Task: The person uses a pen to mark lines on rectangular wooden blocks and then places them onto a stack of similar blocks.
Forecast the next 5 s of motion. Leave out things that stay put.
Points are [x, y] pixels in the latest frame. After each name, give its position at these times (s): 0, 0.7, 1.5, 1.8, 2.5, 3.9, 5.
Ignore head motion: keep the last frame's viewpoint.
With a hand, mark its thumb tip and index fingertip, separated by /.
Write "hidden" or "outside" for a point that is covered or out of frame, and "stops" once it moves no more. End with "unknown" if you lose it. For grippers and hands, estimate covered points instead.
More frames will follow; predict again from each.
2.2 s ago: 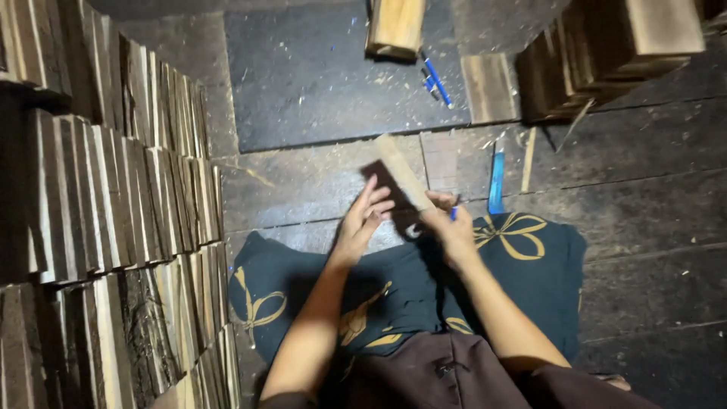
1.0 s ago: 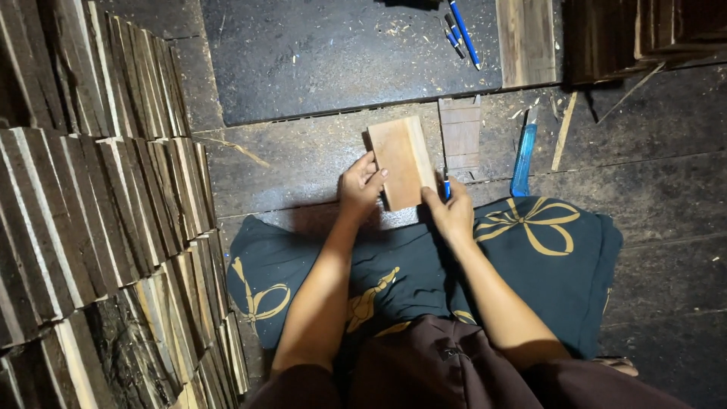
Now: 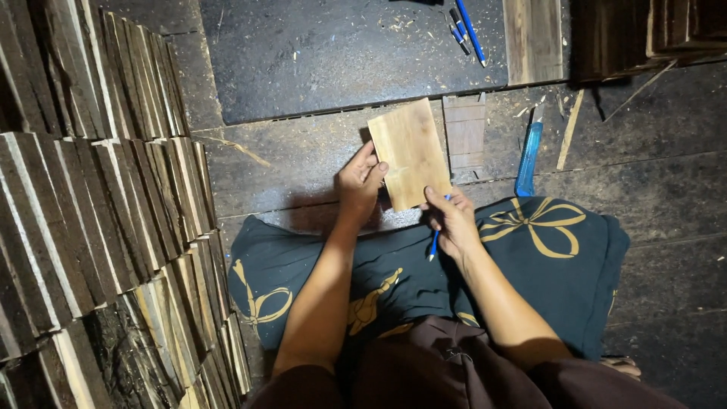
light wooden block: [410, 153] [406, 157] [462, 124] [435, 133] [400, 156] [404, 157] [423, 143]
blue pen: [438, 229] [447, 212] [483, 194] [471, 196] [412, 215] [451, 183] [456, 193]
left hand: [384, 165]/[373, 141] [378, 161]/[376, 150] [358, 166]/[364, 154] [359, 157]/[360, 141] [387, 160]/[381, 142] [385, 159]/[383, 139] [384, 155]/[379, 143]
right hand: [428, 187]/[432, 189] [432, 187]/[437, 185] [471, 165]/[477, 165] [455, 167]/[461, 165] [397, 206]/[403, 200] [434, 179]/[437, 179] [435, 176]/[441, 179]

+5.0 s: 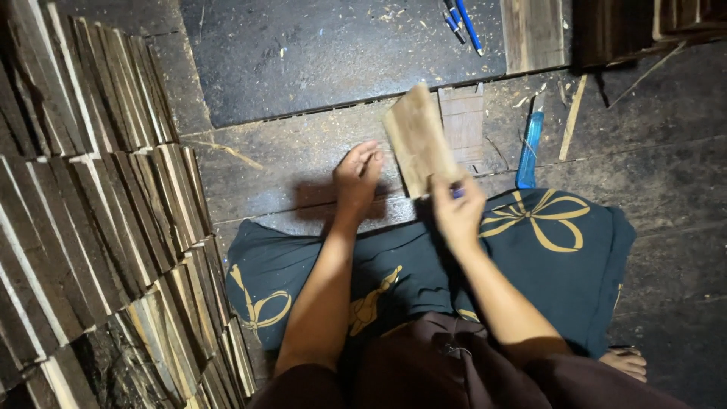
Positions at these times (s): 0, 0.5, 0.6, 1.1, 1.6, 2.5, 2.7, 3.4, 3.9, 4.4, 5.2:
light wooden block: [420, 141] [406, 146] [405, 146] [405, 143] [405, 143] [401, 147] [402, 145] [405, 143] [405, 143] [395, 141] [401, 138]
thin notched brown template: [463, 125] [463, 125] [463, 125] [463, 125] [463, 125] [463, 125] [463, 125] [465, 122] [465, 123] [425, 142] [408, 147]
blue pen: [457, 192] [449, 185] [449, 185] [447, 182] [448, 181] [444, 214] [443, 210] [485, 157] [475, 158] [438, 190] [429, 197]
left hand: [381, 154]/[375, 141] [391, 174]/[376, 142] [390, 173]/[375, 142] [398, 186]/[378, 143] [400, 192]/[378, 143] [383, 165]/[373, 137] [395, 175]/[374, 135] [409, 198]/[388, 137] [406, 197]/[384, 138] [406, 198]/[384, 136] [394, 186]/[385, 139]
right hand: [434, 175]/[440, 178] [424, 178]/[432, 176] [428, 178]/[432, 181] [428, 179]/[438, 174] [421, 181]/[436, 169] [414, 198]/[424, 176] [413, 195]/[424, 178] [455, 163]/[486, 141] [451, 168]/[479, 146] [420, 185]/[445, 161] [427, 198]/[430, 171]

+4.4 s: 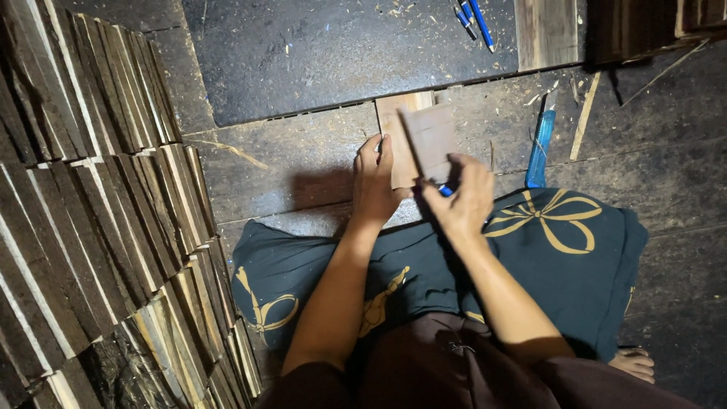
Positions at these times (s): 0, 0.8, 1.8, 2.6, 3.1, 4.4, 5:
light wooden block: [400, 140] [407, 137] [411, 139] [413, 137] [424, 143] [412, 145] [410, 144]
thin notched brown template: [432, 142] [413, 147] [466, 122] stops
blue pen: [444, 190] [434, 197] [477, 164] [481, 166] [481, 183] [457, 166] [483, 160]
left hand: [411, 198]/[389, 135] [399, 185]/[390, 138] [384, 170]/[379, 142] [401, 160]/[395, 142] [379, 147]/[373, 121] [393, 169]/[386, 140] [408, 201]/[391, 137]
right hand: [426, 185]/[451, 161] [432, 198]/[435, 170] [452, 166]/[485, 144] [462, 151]/[463, 139] [453, 171]/[454, 146] [434, 163]/[443, 151] [452, 165]/[482, 138]

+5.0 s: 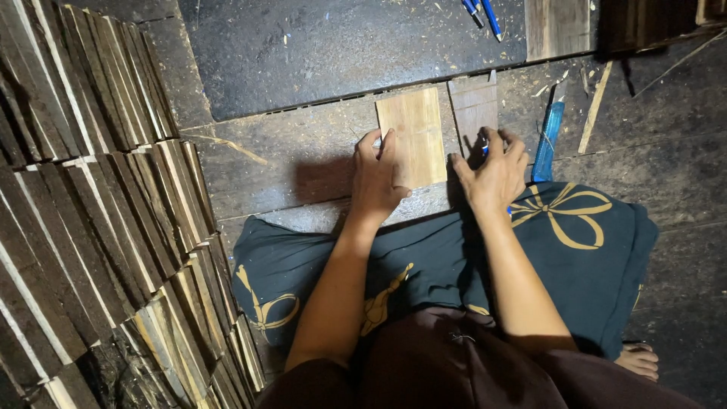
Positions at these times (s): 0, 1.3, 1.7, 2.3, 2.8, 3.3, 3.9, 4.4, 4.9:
thin notched brown template: [474, 114] [480, 118] [480, 118] [480, 118] [480, 118] [480, 118] [479, 123] [430, 134] [423, 135]
blue pen: [487, 155] [452, 170] [463, 169] [461, 181] [419, 207] [479, 163] [492, 155] [449, 176] [457, 174]
left hand: [410, 196]/[393, 131] [404, 173]/[389, 132] [416, 173]/[405, 131] [433, 173]/[425, 138] [418, 164]/[402, 137] [417, 181]/[398, 129] [413, 184]/[399, 130] [413, 180]/[401, 128] [431, 191]/[398, 125]
right hand: [456, 160]/[487, 131] [438, 168]/[448, 155] [437, 166]/[453, 151] [428, 172]/[445, 159] [411, 195]/[418, 184] [458, 161]/[481, 143] [465, 163]/[498, 139] [426, 179]/[455, 148] [437, 179]/[453, 153]

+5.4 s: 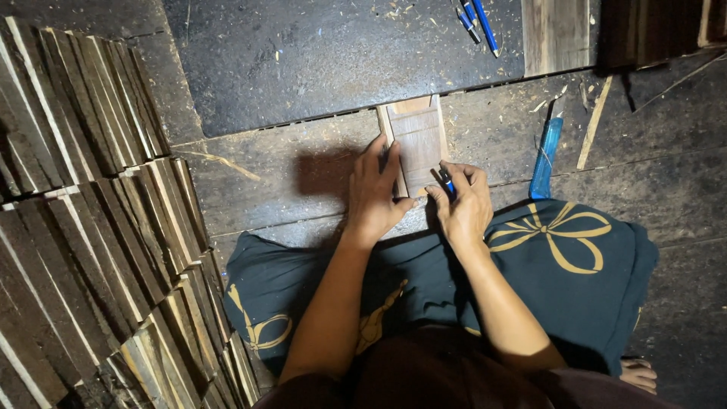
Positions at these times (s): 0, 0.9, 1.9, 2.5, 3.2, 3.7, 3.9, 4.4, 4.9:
blue pen: [449, 185] [449, 182] [452, 180] [453, 180] [456, 185] [454, 186] [464, 196] [516, 148] [475, 133]
left hand: [409, 206]/[397, 147] [412, 205]/[398, 143] [412, 206]/[398, 144] [416, 198]/[395, 141] [415, 200]/[398, 143] [418, 183]/[408, 150] [421, 189]/[410, 151] stops
right hand: [429, 189]/[444, 165] [428, 188]/[444, 162] [429, 192]/[446, 163] [425, 196]/[443, 161] [431, 194]/[443, 162] [430, 194]/[442, 166] [431, 199]/[451, 192] [532, 122]/[509, 137] [461, 122]/[466, 115]

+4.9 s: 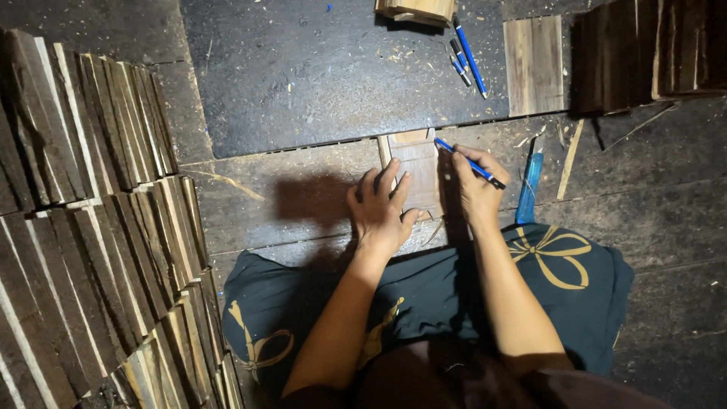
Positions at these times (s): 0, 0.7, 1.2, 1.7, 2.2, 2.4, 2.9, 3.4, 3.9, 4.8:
blue pen: [469, 164] [471, 234] [474, 167] [469, 170] [478, 223] [471, 253] [409, 216] hidden hidden hidden
left hand: [417, 214]/[408, 178] [415, 211]/[407, 179] [415, 213]/[408, 179] [414, 213]/[408, 179] [415, 212]/[410, 178] [415, 213]/[408, 181] [398, 154]/[403, 159] [386, 146]/[399, 65] [408, 158]/[394, 60] [386, 146]/[395, 62]
right hand: [456, 153]/[461, 147] [453, 223]/[452, 227] [456, 157]/[461, 168] [448, 155]/[449, 162] [457, 215]/[456, 220] [446, 244]/[446, 247] [409, 239]/[407, 228] [400, 172]/[393, 170] [413, 244]/[402, 227] [390, 184]/[386, 189]

